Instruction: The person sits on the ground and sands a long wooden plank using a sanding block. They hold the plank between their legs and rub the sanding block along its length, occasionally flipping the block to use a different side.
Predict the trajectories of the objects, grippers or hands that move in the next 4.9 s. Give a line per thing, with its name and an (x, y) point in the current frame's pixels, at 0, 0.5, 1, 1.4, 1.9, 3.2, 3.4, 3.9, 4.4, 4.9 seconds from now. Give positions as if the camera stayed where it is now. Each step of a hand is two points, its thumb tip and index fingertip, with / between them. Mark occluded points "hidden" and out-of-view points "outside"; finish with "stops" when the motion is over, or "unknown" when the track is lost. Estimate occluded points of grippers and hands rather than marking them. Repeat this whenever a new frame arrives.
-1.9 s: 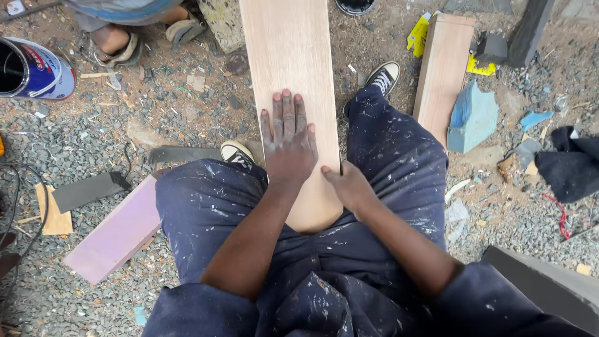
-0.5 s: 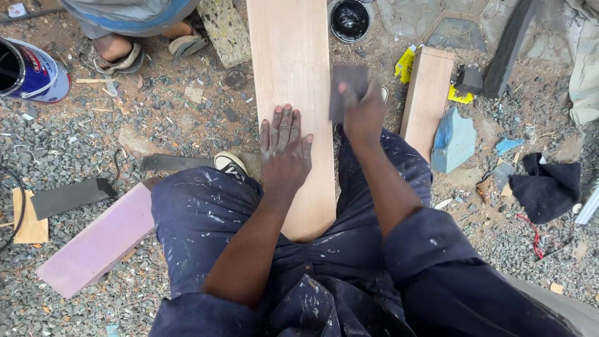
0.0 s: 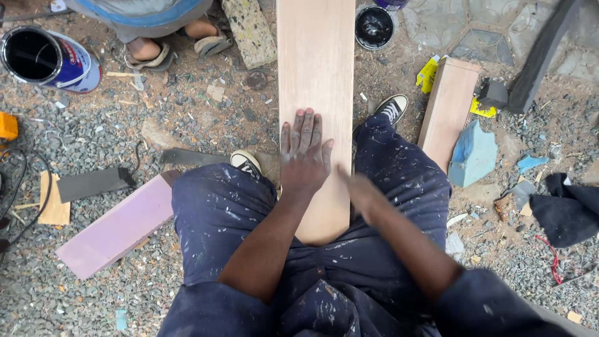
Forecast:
long pale wooden plank: (315, 114) (315, 119) (319, 122) (319, 121) (319, 120) (313, 116) (313, 129) (316, 112) (316, 117) (319, 113)
dark grey sanding block: (353, 173) (356, 135) (362, 122) (362, 118) (361, 126) (381, 133) (373, 154) (356, 90) (353, 152) (350, 166)
left hand: (332, 140)/(318, 117) (330, 140)/(317, 115) (331, 137)/(321, 114) (330, 136)/(321, 113) (330, 136)/(321, 113) (353, 157)/(331, 123) (340, 137)/(327, 107) (298, 130)/(274, 116) (304, 125)/(298, 141) (291, 120)/(295, 137)
right hand: (333, 163)/(335, 183) (365, 102)/(333, 126) (368, 113)/(363, 119) (363, 110)/(360, 127) (361, 120)/(361, 127) (400, 126)/(394, 123) (378, 140)/(380, 142) (347, 75)/(365, 76) (344, 142)/(363, 138) (340, 158)/(359, 151)

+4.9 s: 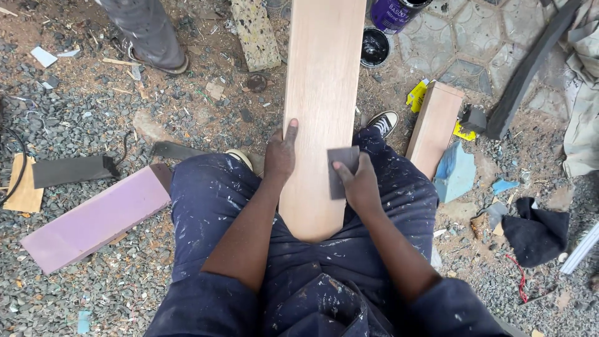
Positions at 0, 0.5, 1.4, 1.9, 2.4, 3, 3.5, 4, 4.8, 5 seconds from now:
dark grey sanding block: (343, 172) (348, 147) (340, 160) (330, 157) (326, 155) (338, 133) (331, 138) (325, 148) (314, 163) (316, 160)
left hand: (293, 122)/(294, 140) (290, 126)/(283, 125) (298, 138)/(288, 145) (288, 130)/(293, 150) (279, 127)/(293, 142) (282, 127)/(293, 140) (296, 128)/(294, 144) (280, 126)/(289, 142) (286, 124)/(291, 138) (277, 122)/(290, 136)
right hand: (335, 163)/(353, 159) (341, 137)/(359, 135) (332, 149)/(356, 124) (304, 156)/(325, 124) (299, 162)/(318, 122) (309, 135)/(335, 100) (304, 140)/(325, 104) (300, 156)/(315, 116) (288, 165)/(304, 129) (290, 171)/(301, 130)

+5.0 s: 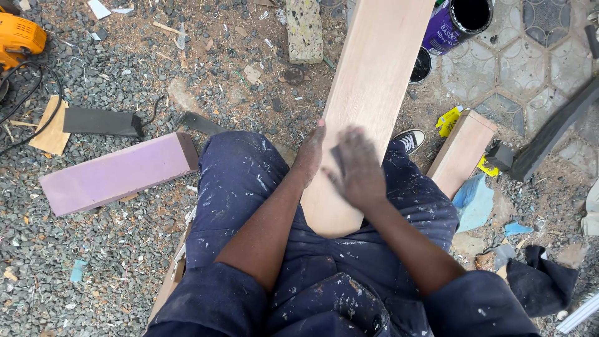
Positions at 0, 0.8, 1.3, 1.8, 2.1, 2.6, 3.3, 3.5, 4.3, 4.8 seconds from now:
long pale wooden plank: (361, 118) (360, 118) (362, 117) (363, 117) (363, 115) (364, 114) (362, 114) (365, 115) (367, 106) (370, 109)
dark grey sanding block: (349, 165) (368, 136) (360, 137) (353, 148) (344, 157) (356, 143) (336, 171) (362, 133) (359, 139) (366, 129)
left hand: (320, 120)/(325, 138) (332, 130)/(329, 141) (321, 124)/(328, 139) (321, 125)/(327, 142) (322, 125)/(327, 142) (311, 125)/(326, 133) (315, 126)/(327, 133) (326, 129)/(328, 145) (330, 130)/(328, 143) (334, 133)/(330, 146)
right hand: (322, 170)/(341, 133) (346, 131)/(372, 104) (338, 134)/(361, 104) (345, 140)/(353, 114) (334, 153)/(342, 126) (347, 137)/(358, 111) (320, 169)/(335, 138) (344, 134)/(358, 101) (340, 136)/(359, 110) (345, 124)/(368, 98)

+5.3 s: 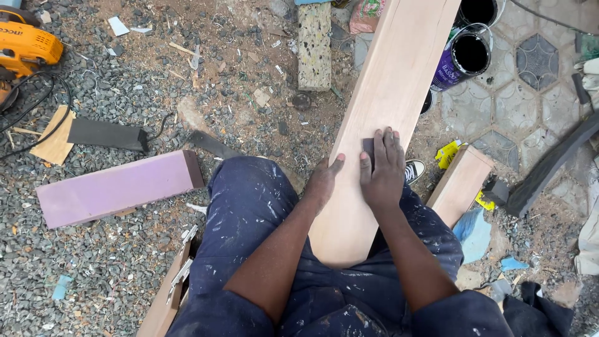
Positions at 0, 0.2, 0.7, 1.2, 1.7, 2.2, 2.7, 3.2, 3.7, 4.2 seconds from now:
dark grey sanding block: (376, 160) (356, 181) (378, 167) (379, 159) (366, 171) (350, 190) (358, 191) (348, 205) (374, 174) (344, 194)
left hand: (345, 156)/(342, 170) (341, 161)/(335, 170) (348, 158)/(339, 170) (344, 156)/(339, 172) (339, 158)/(336, 173) (330, 156)/(331, 162) (355, 192)/(325, 187) (331, 172)/(330, 174) (333, 164)/(338, 167) (321, 158)/(329, 171)
right hand: (362, 153)/(379, 131) (341, 179)/(356, 156) (363, 160)/(389, 141) (365, 152)/(386, 131) (351, 167)/(366, 141) (336, 189)/(343, 164) (341, 188)/(357, 167) (328, 215)/(332, 185) (361, 181)/(385, 164) (345, 208)/(337, 183)

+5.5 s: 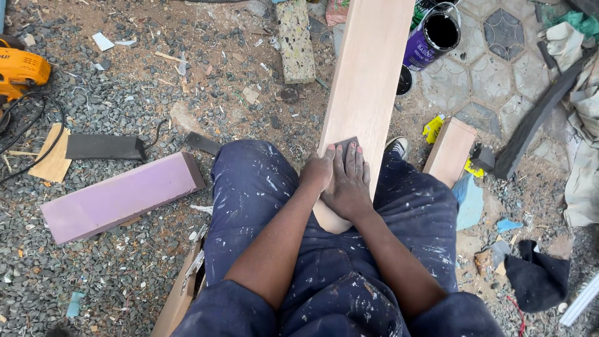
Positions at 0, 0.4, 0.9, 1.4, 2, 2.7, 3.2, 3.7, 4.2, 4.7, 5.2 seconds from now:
long pale wooden plank: (358, 119) (362, 117) (360, 120) (362, 123) (362, 114) (367, 119) (369, 116) (363, 106) (352, 116) (349, 125) (353, 139)
dark grey sanding block: (346, 159) (347, 162) (348, 160) (352, 158) (348, 156) (353, 159) (354, 158) (349, 149) (360, 141) (367, 133) (375, 128)
left hand: (333, 148)/(321, 160) (331, 149)/(321, 161) (329, 145)/(317, 155) (332, 145)/(323, 157) (335, 144)/(326, 161) (337, 146)/(327, 164) (340, 146)/(330, 163) (334, 138)/(327, 157) (328, 142)/(320, 160) (326, 135)/(320, 161) (331, 120)/(323, 146)
right hand: (322, 190)/(339, 148) (311, 205)/(340, 151) (319, 195)/(341, 147) (321, 192)/(344, 145) (316, 195)/(340, 147) (318, 196)/(346, 148) (321, 196)/(346, 149) (323, 189)/(342, 141) (339, 154)/(355, 137) (343, 139)/(366, 126) (354, 130)/(369, 121)

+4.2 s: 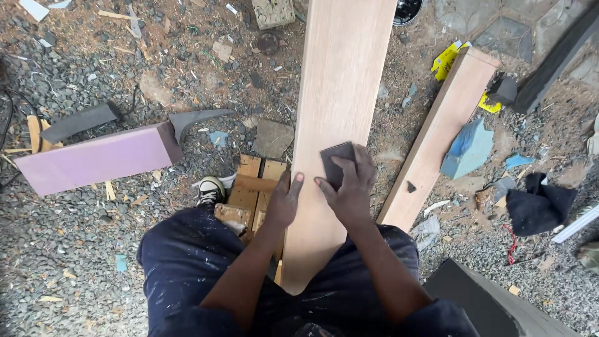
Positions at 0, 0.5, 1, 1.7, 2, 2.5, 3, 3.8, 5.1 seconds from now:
long pale wooden plank: (333, 131) (328, 145) (330, 167) (330, 164) (332, 176) (330, 198) (327, 187) (326, 191) (333, 182)
dark grey sanding block: (340, 166) (348, 157) (355, 158) (306, 223) (331, 147) (312, 227) (310, 221) (292, 215) hidden
left hand: (302, 171)/(299, 179) (299, 164)/(299, 181) (301, 152)/(301, 165) (279, 180)/(286, 169) (270, 204)/(281, 192) (289, 184)/(290, 172) (283, 157)/(290, 158) (293, 207)/(285, 196) (283, 171)/(304, 170)
right hand: (315, 181)/(334, 161) (319, 168)/(349, 145) (329, 161)/(349, 148) (279, 244)/(294, 206) (301, 156)/(327, 123) (300, 229)/(315, 204) (297, 221)/(310, 199) (300, 208)/(312, 192) (299, 204)/(314, 189)

